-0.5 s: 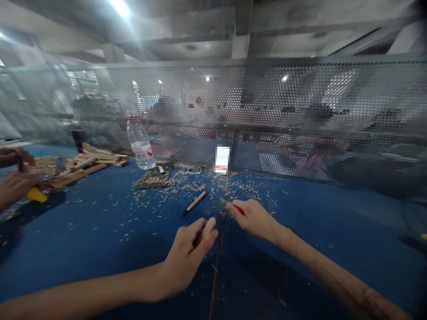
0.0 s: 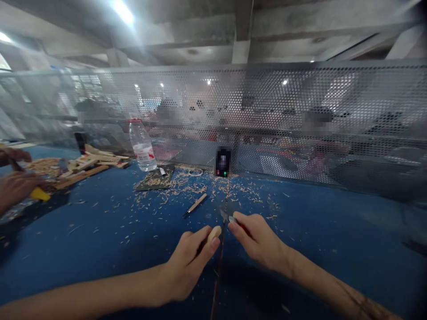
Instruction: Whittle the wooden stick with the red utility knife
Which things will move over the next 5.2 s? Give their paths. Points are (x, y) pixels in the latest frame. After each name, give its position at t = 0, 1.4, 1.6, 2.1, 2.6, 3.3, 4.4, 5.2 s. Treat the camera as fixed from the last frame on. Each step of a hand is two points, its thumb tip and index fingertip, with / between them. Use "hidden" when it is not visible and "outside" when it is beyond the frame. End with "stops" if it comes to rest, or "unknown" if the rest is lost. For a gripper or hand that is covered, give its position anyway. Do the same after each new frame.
long light wooden stick: (213, 236) (213, 237) (211, 254) (195, 257) (189, 268) (185, 261) (183, 266) (185, 269)
red utility knife: (240, 226) (241, 235) (244, 212) (254, 213) (254, 213) (238, 236) (237, 241) (246, 222)
left hand: (218, 235)/(212, 255) (226, 238)/(207, 252) (225, 259)/(202, 269) (225, 222)/(225, 233) (224, 224)/(222, 229) (220, 228)/(216, 234) (223, 239)/(209, 235) (227, 248)/(212, 244)
right hand: (226, 222)/(239, 236) (223, 236)/(239, 244) (237, 208)/(246, 223) (246, 210)/(253, 216) (247, 210)/(253, 215) (222, 229)/(215, 226) (222, 238)/(213, 231) (233, 219)/(234, 227)

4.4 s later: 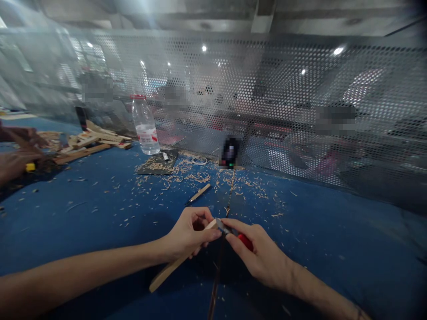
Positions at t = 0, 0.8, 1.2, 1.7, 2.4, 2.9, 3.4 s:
long light wooden stick: (182, 259) (184, 262) (183, 263) (183, 262) (187, 271) (187, 261) (184, 266)
red utility knife: (242, 238) (252, 219) (242, 245) (243, 238) (261, 204) (243, 219) (237, 238)
left hand: (227, 236)/(211, 227) (231, 246)/(214, 238) (229, 247)/(215, 237) (231, 238)/(214, 235) (235, 252)/(220, 248) (228, 230)/(223, 240) (232, 239)/(221, 240)
right hand: (226, 234)/(215, 224) (238, 214)/(238, 223) (225, 240)/(236, 259) (228, 236)/(243, 245) (250, 199)/(256, 213) (235, 215)/(241, 231) (227, 233)/(229, 253)

